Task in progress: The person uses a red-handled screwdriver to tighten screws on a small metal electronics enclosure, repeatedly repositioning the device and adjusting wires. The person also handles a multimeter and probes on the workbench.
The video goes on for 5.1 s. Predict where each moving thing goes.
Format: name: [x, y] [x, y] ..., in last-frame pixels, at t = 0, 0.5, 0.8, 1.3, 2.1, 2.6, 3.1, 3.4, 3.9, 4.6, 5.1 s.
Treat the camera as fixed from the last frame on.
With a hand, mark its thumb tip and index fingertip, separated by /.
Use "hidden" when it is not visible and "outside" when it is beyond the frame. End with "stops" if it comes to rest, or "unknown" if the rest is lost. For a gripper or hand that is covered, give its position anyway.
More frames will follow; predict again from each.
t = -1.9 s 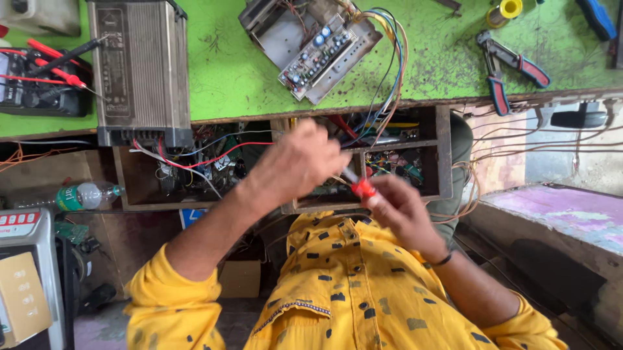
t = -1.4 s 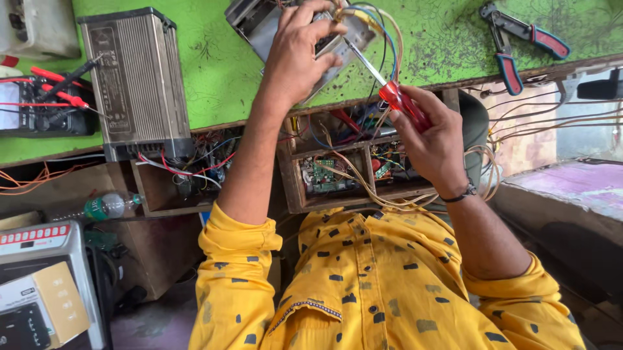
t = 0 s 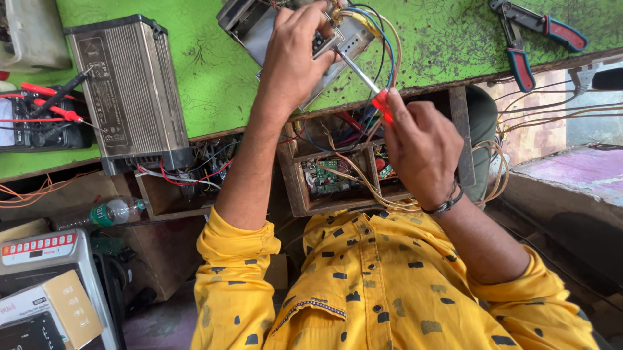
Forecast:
red-handled screwdriver: [383, 100] [380, 104] [379, 105] [387, 97] [394, 84] [380, 98] [379, 102] [377, 102] [372, 108] [376, 101] [384, 87]
left hand: [338, 58]/[328, 10] [341, 51]/[326, 27] [337, 52]/[325, 28] [336, 49]/[325, 28] [318, 60]/[324, 24] [320, 64]/[324, 24] [319, 62]/[325, 25] [319, 61]/[324, 27] [318, 62]/[324, 26] [319, 57]/[324, 22] [318, 55]/[323, 18]
right hand: [383, 122]/[396, 96] [389, 127]/[394, 103] [389, 128]/[392, 106] [397, 119]/[401, 93] [418, 101]/[433, 79] [392, 125]/[402, 106] [392, 128]/[399, 107] [393, 129]/[400, 107] [384, 138]/[392, 116] [393, 120]/[395, 93] [413, 119]/[425, 89]

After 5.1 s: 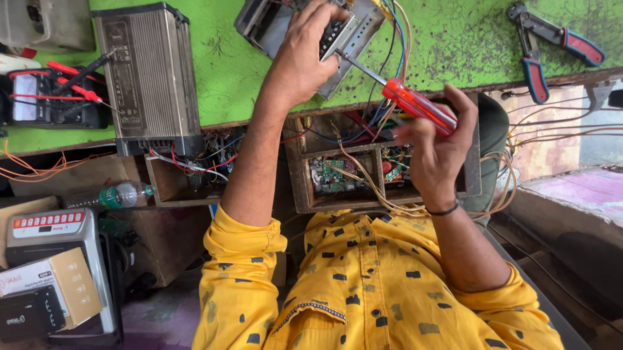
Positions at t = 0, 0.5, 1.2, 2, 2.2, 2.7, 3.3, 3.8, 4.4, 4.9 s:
red-handled screwdriver: [395, 90] [391, 93] [378, 103] [378, 103] [380, 100] [382, 93] [379, 100] [376, 103] [390, 83] [379, 101]
left hand: [332, 55]/[339, 19] [320, 60]/[338, 12] [323, 60]/[336, 14] [322, 59]/[336, 14] [322, 57]/[335, 13] [326, 57]/[335, 10] [321, 58]/[335, 11] [320, 58]/[334, 11] [329, 57]/[334, 9] [322, 57]/[334, 10]
right hand: [422, 123]/[435, 94] [413, 120]/[425, 99] [394, 136]/[402, 111] [392, 139]/[403, 112] [398, 133]/[413, 102] [402, 118]/[410, 100] [407, 117]/[399, 109] [402, 121]/[391, 115] [402, 108]/[413, 89] [401, 114]/[391, 107]

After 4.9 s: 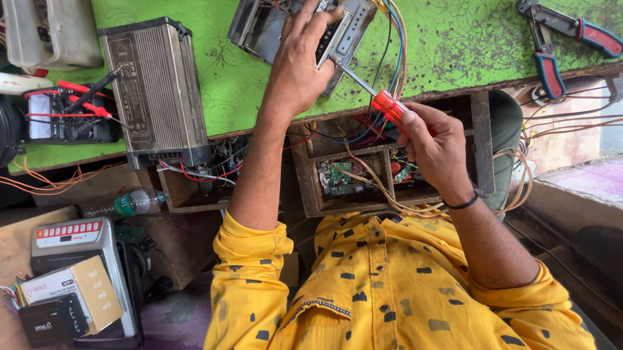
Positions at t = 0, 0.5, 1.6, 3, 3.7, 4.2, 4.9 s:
red-handled screwdriver: [385, 102] [385, 102] [387, 87] [383, 79] [398, 96] [370, 106] [372, 105]
wired circuit board with metal plate: [329, 34] [331, 36] [325, 28] [320, 21] [314, 32] [307, 45] [308, 41]
small open metal enclosure: [299, 28] [298, 26] [292, 25] [285, 24] [285, 36] stops
left hand: [326, 60]/[336, 12] [327, 60]/[337, 14] [324, 53]/[332, 9] [322, 47]/outside [325, 70]/[308, 37] [313, 73]/[299, 59] [312, 72]/[300, 61]
right hand: [408, 114]/[398, 107] [403, 118]/[397, 106] [394, 103]/[398, 78] [414, 98]/[424, 76] [415, 124]/[427, 98] [393, 128]/[392, 109] [396, 123]/[390, 108]

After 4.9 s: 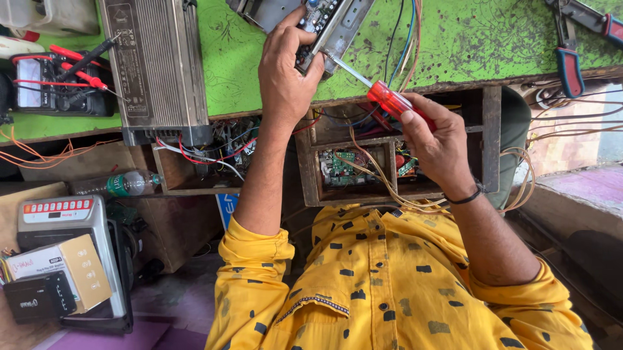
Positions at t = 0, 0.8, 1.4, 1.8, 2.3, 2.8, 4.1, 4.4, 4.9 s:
red-handled screwdriver: [381, 93] [379, 90] [373, 93] [377, 91] [379, 88] outside outside stops
wired circuit board with metal plate: [318, 21] [322, 17] [328, 12] [328, 10] [329, 6] outside outside stops
left hand: [321, 55]/[309, 41] [319, 52]/[311, 40] [323, 49]/[312, 37] [324, 48]/[314, 36] [324, 48]/[312, 34] [302, 12]/outside [332, 7]/outside stops
right hand: [404, 113]/[398, 98] [395, 112]/[419, 87] [396, 121]/[424, 94] [407, 116]/[429, 88] [407, 113]/[413, 92] [497, 36]/[518, 7] [318, 20]/[309, 6] [321, 14]/[319, 4] [311, 9]/outside

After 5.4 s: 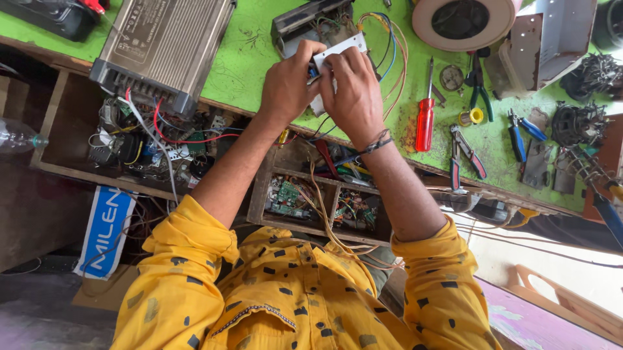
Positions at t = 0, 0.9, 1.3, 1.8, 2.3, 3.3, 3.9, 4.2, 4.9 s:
red-handled screwdriver: [426, 109] [426, 109] [426, 109] [459, 143] [368, 144] [370, 139] [370, 135] [422, 141] [419, 109]
wired circuit board with metal plate: [336, 55] [338, 67] [340, 69] [346, 74] [345, 76] [345, 75] [344, 70] [348, 73] [342, 60]
left hand: [329, 77]/[318, 48] [341, 83]/[329, 59] [336, 79]/[334, 62] [346, 96]/[336, 74] [340, 92]/[333, 78] [337, 92]/[333, 77] [336, 87]/[332, 74] [334, 89]/[336, 70] [340, 78]/[335, 49]
right hand: [326, 71]/[329, 63] [491, 102]/[491, 98] [487, 128]/[484, 132] [431, 162]/[446, 156] [371, 164]/[382, 150] [375, 160]/[395, 146] [380, 162]/[394, 147] [416, 166]/[428, 160] [350, 72]/[354, 65]

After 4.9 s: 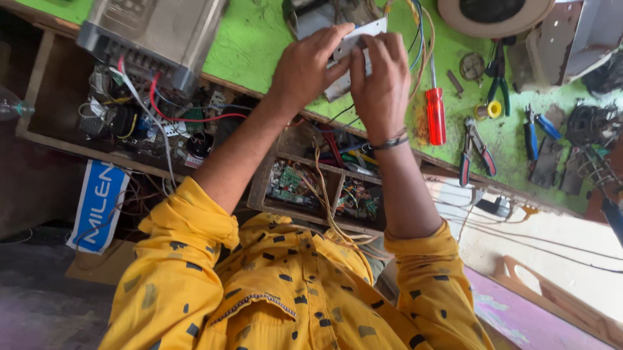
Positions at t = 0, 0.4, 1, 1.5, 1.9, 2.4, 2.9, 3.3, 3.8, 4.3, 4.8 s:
red-handled screwdriver: [434, 99] [434, 99] [434, 99] [434, 99] [434, 99] [434, 99] [434, 99] [450, 134] [375, 130] stops
wired circuit board with metal plate: [356, 39] [355, 41] [356, 42] [355, 40] [353, 37] [352, 48] [356, 55] stops
left hand: [352, 59]/[350, 26] [354, 58]/[351, 24] [353, 58]/[350, 25] [352, 57]/[350, 27] [346, 62]/[345, 31] [346, 66]/[345, 32] [354, 76]/[348, 51] [356, 79]/[348, 53] [350, 76]/[347, 54] stops
right hand: [365, 53]/[369, 46] [360, 46]/[365, 41] [361, 49]/[364, 43] [361, 49]/[365, 42] [350, 62]/[355, 48] [447, 87]/[457, 73] [457, 120]/[471, 120] [432, 154]/[444, 145] [377, 151]/[389, 138] [388, 146]/[371, 156] [390, 144]/[373, 157]

